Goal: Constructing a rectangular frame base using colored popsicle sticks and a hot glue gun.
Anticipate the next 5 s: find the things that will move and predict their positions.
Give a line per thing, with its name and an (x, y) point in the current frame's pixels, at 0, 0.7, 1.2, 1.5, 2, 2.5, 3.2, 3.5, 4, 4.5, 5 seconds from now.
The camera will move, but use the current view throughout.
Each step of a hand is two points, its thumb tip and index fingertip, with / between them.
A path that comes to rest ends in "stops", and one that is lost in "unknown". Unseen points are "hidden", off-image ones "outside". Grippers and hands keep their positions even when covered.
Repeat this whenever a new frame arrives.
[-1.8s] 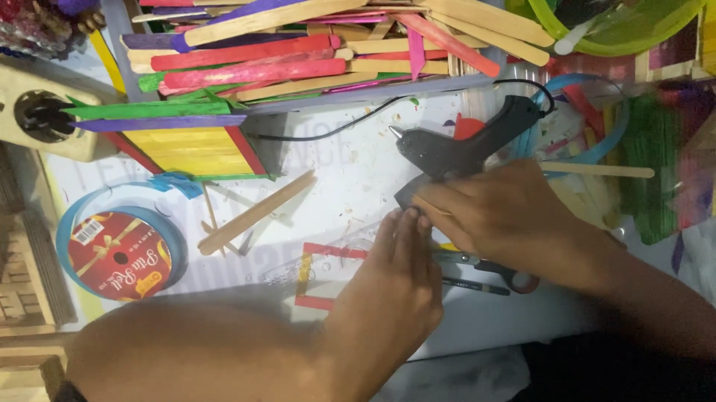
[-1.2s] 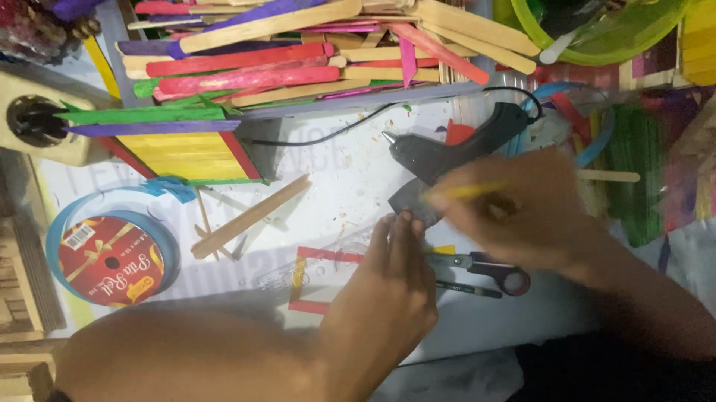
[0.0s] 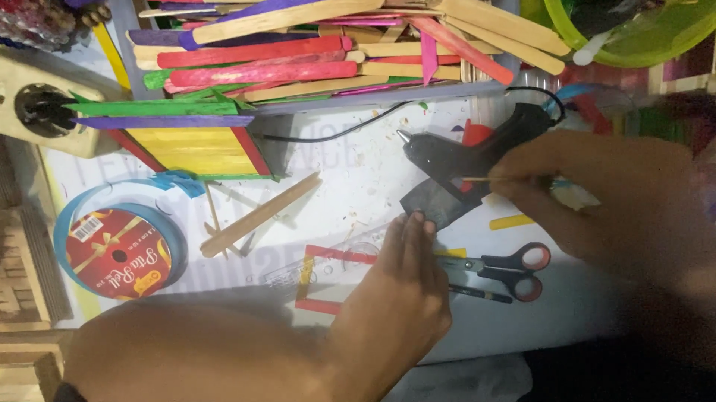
red and yellow popsicle stick frame: (326, 278) (326, 278) (326, 278) (326, 278) (326, 278) (326, 278) (326, 278) (326, 278) (326, 278) (356, 287) (386, 296)
short yellow popsicle stick: (483, 179) (449, 215) (446, 213) (445, 212) (442, 211) (440, 209) (449, 210) (459, 204) (485, 191) (562, 189) (513, 273)
left hand: (431, 296)/(436, 253) (431, 282)/(438, 241) (430, 286)/(435, 250) (424, 284)/(436, 244) (428, 283)/(435, 251) (429, 281)/(434, 248) (433, 282)/(437, 246) (432, 282)/(436, 245) (429, 279)/(438, 242) (466, 265)/(448, 257) (367, 259)/(384, 251)
right hand: (505, 181)/(498, 181) (440, 217)/(440, 201) (435, 216)/(439, 211) (434, 216)/(442, 213) (433, 209)/(454, 217) (442, 213)/(444, 210) (453, 217)/(452, 214) (452, 215)/(447, 209) (458, 200)/(470, 208) (551, 197)/(543, 252) (524, 294)/(538, 285)

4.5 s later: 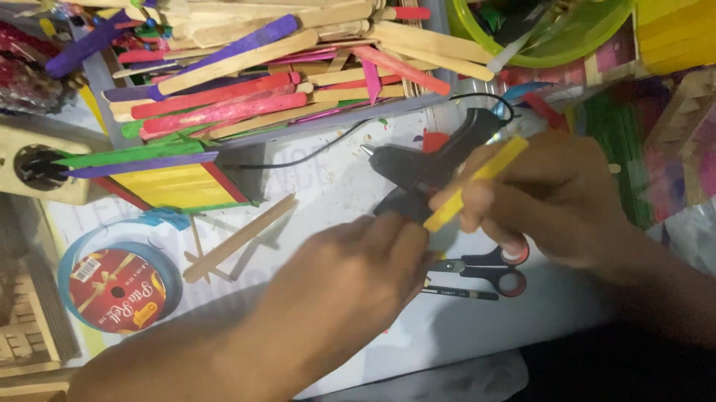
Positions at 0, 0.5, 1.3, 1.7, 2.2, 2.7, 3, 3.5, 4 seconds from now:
black hot glue gun: (432, 165) (432, 165) (430, 172) (447, 177) (451, 166) (452, 164) (453, 162) (451, 172) (453, 183)
red and yellow popsicle stick frame: (341, 298) (370, 303) (372, 301) (372, 301) (378, 293) (379, 293) (383, 301) (362, 284) (350, 283)
short yellow popsicle stick: (475, 184) (484, 267) stops
left hand: (426, 264)/(408, 257) (342, 269)/(357, 259) (337, 278)/(354, 274) (378, 272)/(351, 271) (331, 249)/(357, 246) (331, 267)/(358, 251) (351, 258)/(377, 259) (315, 283)/(346, 260) (296, 296)/(327, 268)
right hand: (466, 192)/(476, 243) (497, 287)/(507, 277) (418, 185)/(414, 144) (480, 156)/(457, 148) (482, 162)/(469, 142) (475, 170)/(467, 141) (480, 171)/(470, 141) (482, 174)/(475, 147) (485, 176)/(473, 159)

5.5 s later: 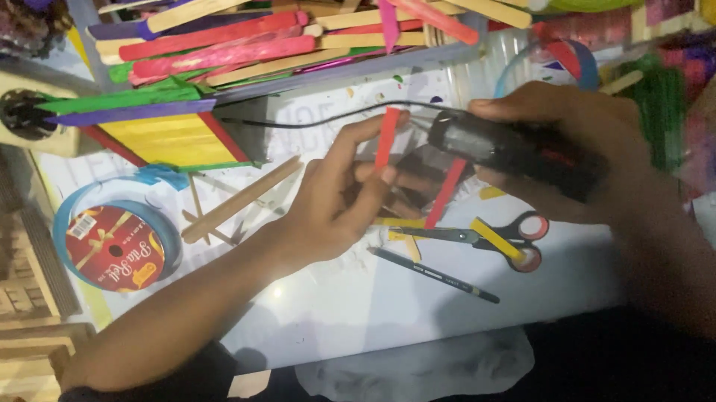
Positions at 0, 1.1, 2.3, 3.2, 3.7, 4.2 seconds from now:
black hot glue gun: (509, 151) (509, 152) (504, 151) (513, 142) (533, 133) (503, 135)
red and yellow popsicle stick frame: (412, 179) (395, 181) (398, 177) (403, 177) (411, 194) (422, 199)
left hand: (391, 172)/(403, 121) (372, 178)/(396, 150) (368, 169)/(401, 138) (371, 172)/(401, 139) (383, 189)/(411, 169) (390, 198)/(420, 184)
right hand: (484, 174)/(484, 118) (496, 181)/(497, 121) (475, 160)/(492, 153) (485, 159)/(496, 111) (473, 152)/(496, 69) (445, 161)/(461, 128)

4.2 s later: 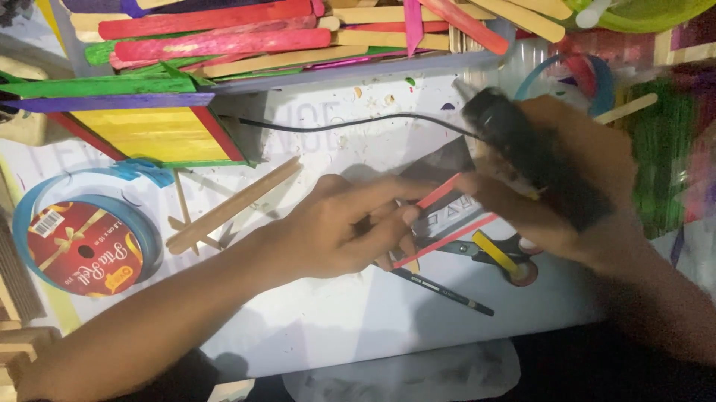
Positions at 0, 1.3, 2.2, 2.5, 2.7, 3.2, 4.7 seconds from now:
black hot glue gun: (531, 154) (626, 136) (606, 139) (603, 144) (591, 158) (591, 157) (657, 145)
red and yellow popsicle stick frame: (442, 218) (450, 268) (418, 184) (404, 174) (402, 169) (411, 169) (418, 167)
left hand: (408, 215)/(439, 200) (416, 237)/(413, 249) (444, 224)/(427, 212) (428, 198)/(429, 183) (433, 198)/(435, 177) (441, 224)/(433, 189) (404, 173)/(399, 185)
right hand: (466, 176)/(485, 142) (516, 146)/(514, 146) (523, 154)/(525, 147) (511, 156)/(528, 158) (498, 167)/(522, 168) (489, 179)/(492, 192) (552, 127)/(561, 165)

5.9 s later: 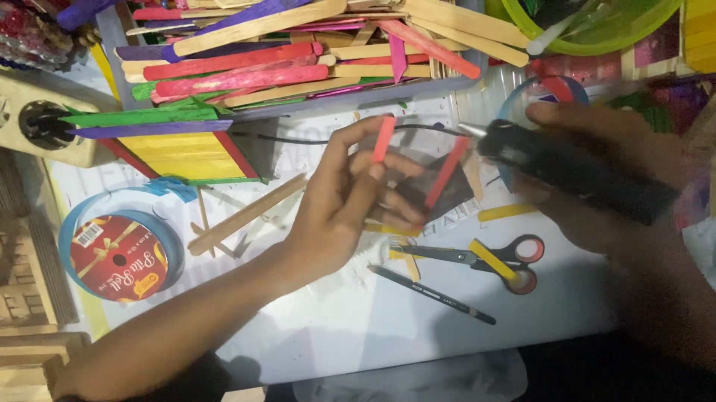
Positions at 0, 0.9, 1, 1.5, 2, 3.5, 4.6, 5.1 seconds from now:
black hot glue gun: (571, 170) (500, 167) (500, 168) (500, 166) (498, 165) (542, 142) (565, 137) (538, 164)
red and yellow popsicle stick frame: (409, 179) (411, 188) (411, 188) (410, 186) (411, 186) (405, 186) (399, 190) (383, 183)
left hand: (381, 169)/(388, 123) (384, 181)/(404, 139) (385, 179)/(407, 143) (385, 180)/(407, 143) (385, 182)/(406, 142) (378, 177)/(388, 167) (413, 214)/(422, 173) (407, 203)/(413, 168)
right hand: (516, 186)/(538, 117) (481, 185)/(493, 142) (480, 185)/(493, 142) (477, 184)/(496, 141) (475, 189)/(493, 142) (506, 162)/(541, 108) (566, 167)/(555, 101) (544, 203)/(518, 133)

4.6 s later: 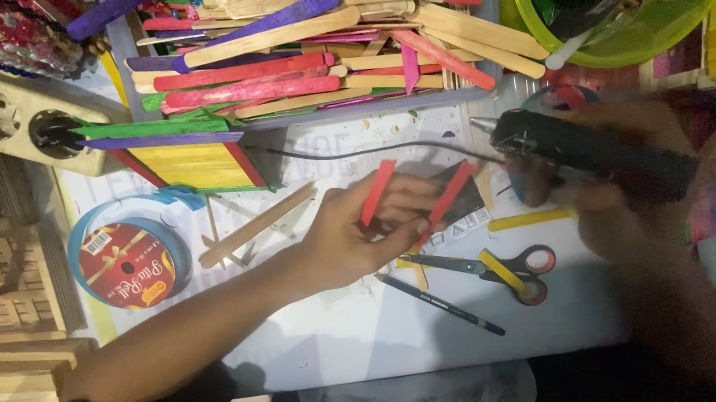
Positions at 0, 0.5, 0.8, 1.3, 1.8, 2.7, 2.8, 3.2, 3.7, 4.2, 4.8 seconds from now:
black hot glue gun: (584, 154) (553, 179) (546, 178) (542, 177) (541, 175) (514, 185) (534, 175) (497, 154) (463, 154) (463, 150) (477, 147)
red and yellow popsicle stick frame: (409, 203) (394, 196) (394, 196) (393, 195) (392, 194) (397, 197) (390, 195) (369, 210) (381, 224) (394, 237) (394, 217)
left hand: (423, 228)/(434, 187) (418, 218)/(425, 182) (416, 215)/(421, 180) (417, 215)/(417, 179) (417, 216)/(418, 179) (416, 215)/(412, 180) (414, 215)/(411, 178) (402, 226)/(385, 207) (413, 239)/(394, 229) (426, 252)/(404, 242) (421, 238)/(408, 223)
right hand: (585, 186)/(572, 117) (560, 220)/(533, 146) (544, 220)/(535, 146) (536, 216)/(528, 149) (531, 214)/(530, 145) (494, 222)/(514, 153) (518, 203)/(524, 146) (505, 171)/(516, 138) (464, 184)/(487, 117) (459, 181)/(489, 117) (571, 218)/(570, 203)

